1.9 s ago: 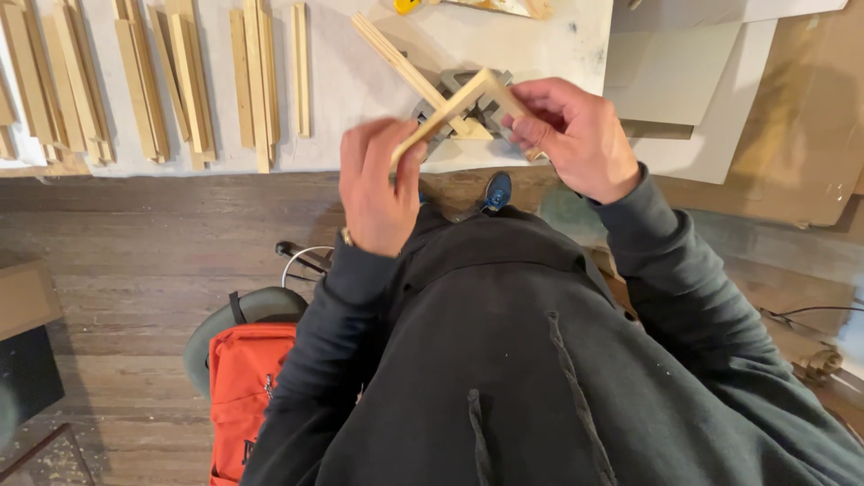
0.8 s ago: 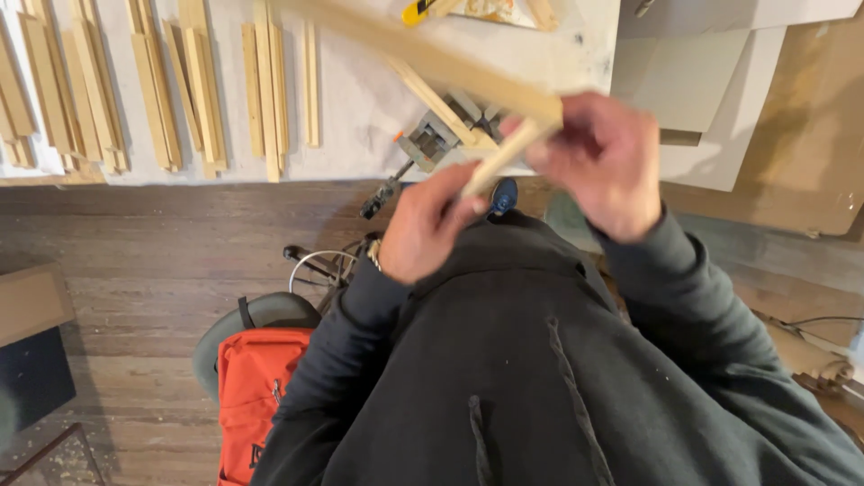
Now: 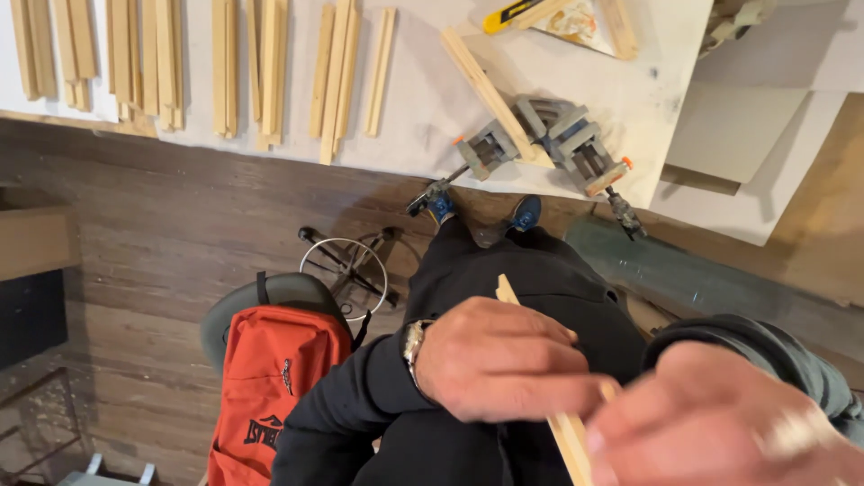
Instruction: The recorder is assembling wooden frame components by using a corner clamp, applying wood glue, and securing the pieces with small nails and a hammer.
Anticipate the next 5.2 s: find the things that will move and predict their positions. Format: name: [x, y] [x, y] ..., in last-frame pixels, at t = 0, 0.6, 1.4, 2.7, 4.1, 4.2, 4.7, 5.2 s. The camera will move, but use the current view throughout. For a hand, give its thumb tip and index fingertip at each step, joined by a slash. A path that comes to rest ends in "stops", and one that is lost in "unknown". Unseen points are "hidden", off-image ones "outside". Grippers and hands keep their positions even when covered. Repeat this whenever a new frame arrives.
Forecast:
L-shaped wooden frame piece: [567, 425] [294, 313] [306, 169] [328, 98] [334, 51] [343, 43] [224, 91] [367, 92]
paint-stained triangular block: [587, 24] [587, 24] [587, 24] [552, 60] [551, 32] stops
left hand: [565, 410]/[600, 399] [379, 311]/[389, 272] [371, 237]/[372, 203] [433, 167]/[432, 139] [376, 157]/[375, 134] [366, 148]/[368, 127] [298, 111]/[221, 80] [370, 276]/[363, 267]
right hand: outside [353, 306]/[338, 233] [523, 26]/[530, 21] [602, 72]/[593, 58] outside [429, 14]/[419, 6] [246, 44]/[220, 1] [350, 155]/[342, 157]

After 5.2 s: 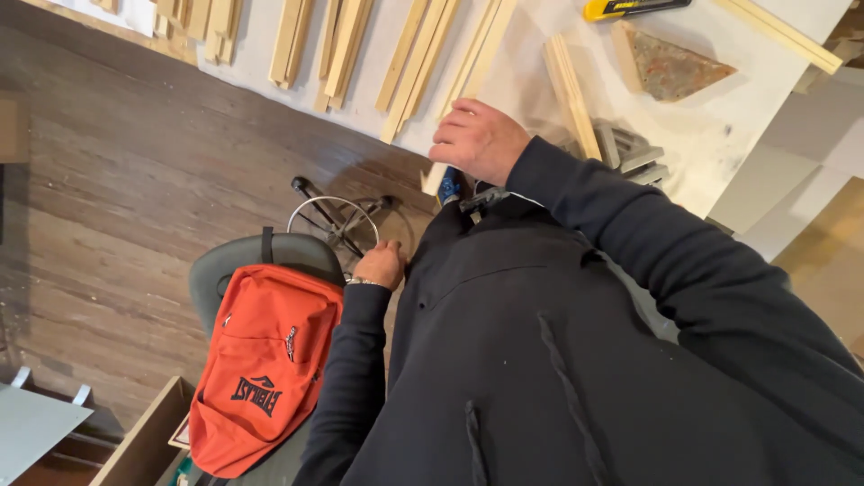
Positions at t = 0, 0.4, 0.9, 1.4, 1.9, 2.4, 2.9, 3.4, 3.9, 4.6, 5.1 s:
L-shaped wooden frame piece: [475, 84] [481, 78] [492, 67] stops
gray metal corner clamp: [618, 151] [618, 151] [631, 175] [713, 199] [788, 177] [800, 177] [795, 172] [764, 157] stops
thick mitered wooden strip: [572, 97] [572, 97] [572, 97] [586, 121] [595, 154] [598, 157] [593, 155] [604, 158] [610, 154] stops
short thin wooden strip: [466, 61] [466, 61] [466, 61] [466, 61] [466, 61] [466, 61] [466, 61] [466, 61] [471, 32] [463, 14] [675, 139]
small wooden wedge: [598, 191] [598, 191] [598, 191] [598, 191] [598, 191] [647, 187] [673, 180] stops
left hand: [403, 255]/[397, 243] [415, 249]/[408, 233] [498, 206]/[507, 179] [578, 171]/[622, 154] [650, 199]/[676, 173] [657, 202]/[682, 174] [657, 198]/[680, 168] [643, 176]/[654, 138] [459, 69]/[466, 48] [447, 54]/[440, 20] [631, 128]/[650, 122]
right hand: [448, 152]/[438, 152] [465, 142]/[456, 139] [632, 225]/[663, 205] [651, 242]/[692, 214] [756, 206]/[784, 179] [715, 220]/[722, 204] [707, 230]/[717, 231] [658, 229]/[669, 249] [654, 219]/[639, 237] [648, 208]/[639, 233] [644, 219]/[645, 239]

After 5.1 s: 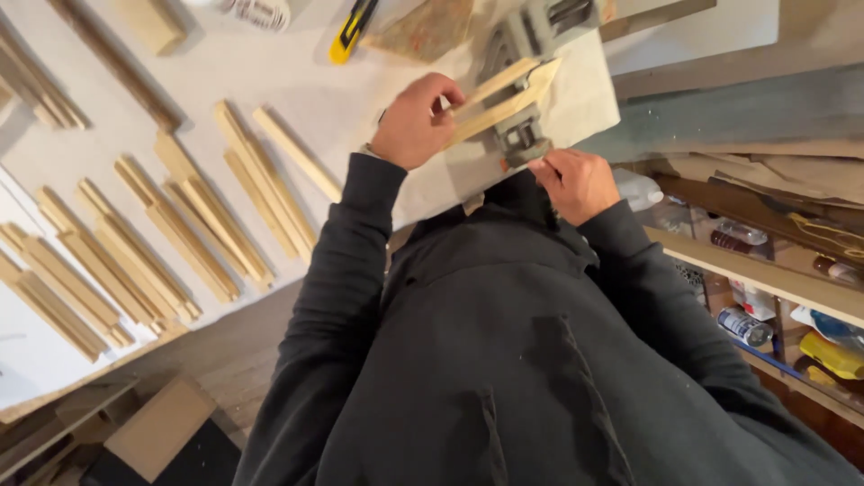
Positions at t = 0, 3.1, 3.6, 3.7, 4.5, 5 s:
paint-stained triangular block: [429, 30] [478, 46] [486, 48] [485, 52] [465, 73] [467, 56]
thick mitered wooden strip: [493, 116] [493, 116] [493, 116] [493, 116] [449, 122] [434, 123]
short thin wooden strip: [489, 88] [474, 97] [474, 97] [474, 97] [447, 114] [429, 118]
left hand: [448, 117]/[455, 100] [460, 26]/outside [465, 30]/outside [464, 30]/outside [394, 151]/[409, 121] [363, 176]/[356, 136]
right hand: [532, 165]/[553, 175] [570, 39]/[563, 39] unknown

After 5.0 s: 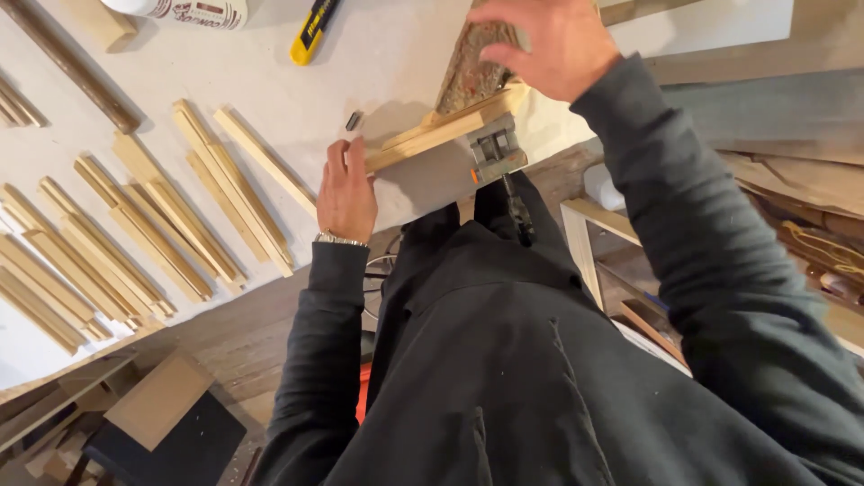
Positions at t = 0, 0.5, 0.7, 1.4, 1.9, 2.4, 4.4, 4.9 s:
gray metal corner clamp: [494, 146] [494, 146] [494, 146] [526, 142] [522, 138] [522, 129] [589, 32] [597, 16]
paint-stained triangular block: [473, 68] [473, 68] [473, 68] [513, 51] [511, 44] [508, 33] hidden hidden
thick mitered wooden strip: [439, 134] [476, 115] [540, 111] stops
short thin wooden strip: [435, 123] [467, 107] [467, 107] hidden hidden hidden hidden hidden
left hand: [367, 180]/[360, 141] [414, 161]/[416, 139] [443, 141]/[433, 100] [532, 58]/[507, 37] [529, 55]/[499, 34] [526, 55]/[487, 13] unknown
right hand: [487, 58]/[485, 21] [574, 169]/[576, 160] [547, 216]/[556, 198] [547, 214]/[559, 210] [561, 196]/[534, 208] [545, 193]/[521, 201] [651, 19]/[652, 10] [642, 24]/[650, 3]

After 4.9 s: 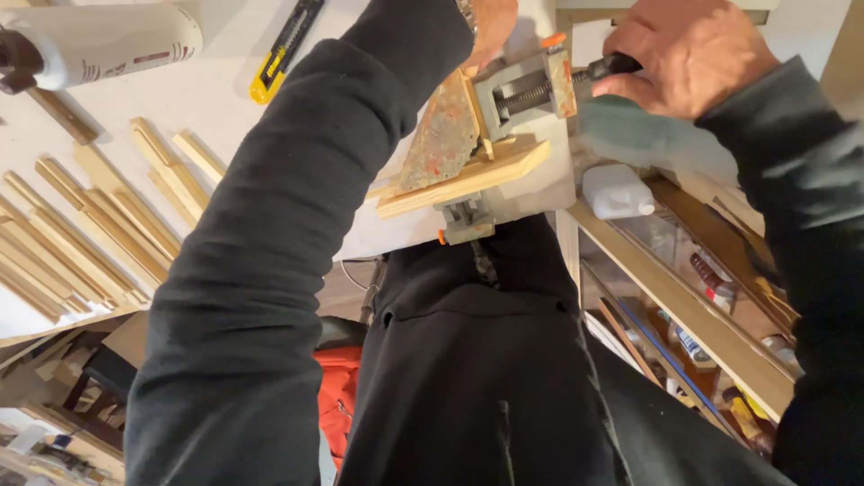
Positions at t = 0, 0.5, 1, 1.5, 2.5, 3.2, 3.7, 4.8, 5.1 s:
gray metal corner clamp: [499, 119] [472, 175] [477, 172] [489, 155] [509, 127] [505, 123] [512, 126] [502, 131] [528, 88]
thick mitered wooden strip: [459, 184] [459, 184] [459, 184] [459, 184] [459, 184] [459, 184] [459, 184] [459, 184] [479, 167]
right hand: [600, 81]/[618, 51] [600, 58]/[607, 19] [596, 34]/[602, 29] unknown

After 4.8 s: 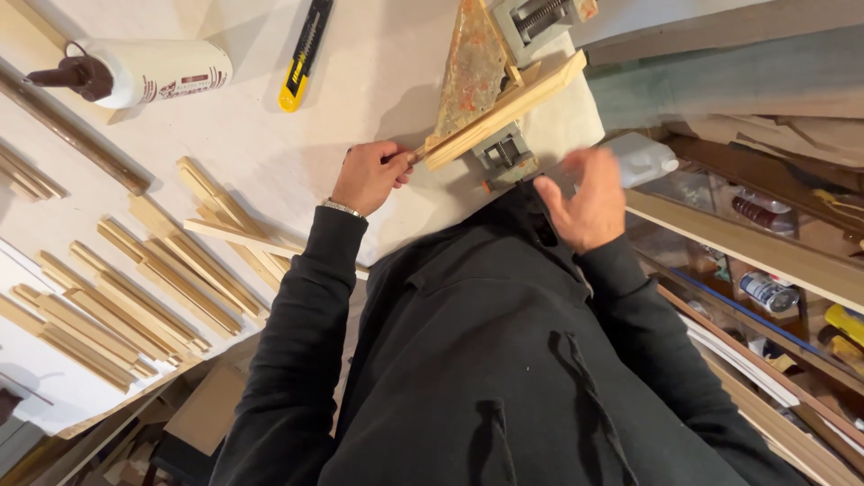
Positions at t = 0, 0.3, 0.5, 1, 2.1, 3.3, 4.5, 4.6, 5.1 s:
gray metal corner clamp: [513, 105] [528, 57] [519, 78] [515, 109] [514, 106] [526, 121] [585, 129] stops
thick mitered wooden strip: [504, 113] [499, 125] [470, 145] [502, 173] stops
short thin wooden strip: [466, 127] [469, 129] [457, 139] [446, 130] [412, 138] [436, 141] [459, 151] [465, 151] [488, 153]
small wooden wedge: hidden hidden hidden [532, 101] [532, 101] [532, 101] [577, 127] [586, 120] [586, 120]
left hand: [409, 154]/[411, 162] [416, 157]/[415, 165] [422, 160]/[414, 165] [405, 162]/[406, 164] [389, 172]/[392, 174] [402, 176]/[402, 176] [420, 182]/[421, 182] [423, 183]/[424, 183] [437, 178]/[436, 177]
right hand: [534, 185]/[567, 161] [485, 167]/[562, 86] [488, 165]/[527, 111] [542, 208]/[559, 191] [534, 234]/[547, 231] [527, 228]/[527, 241] [569, 122]/[592, 93] [589, 114]/[598, 89] [623, 160]/[619, 165]

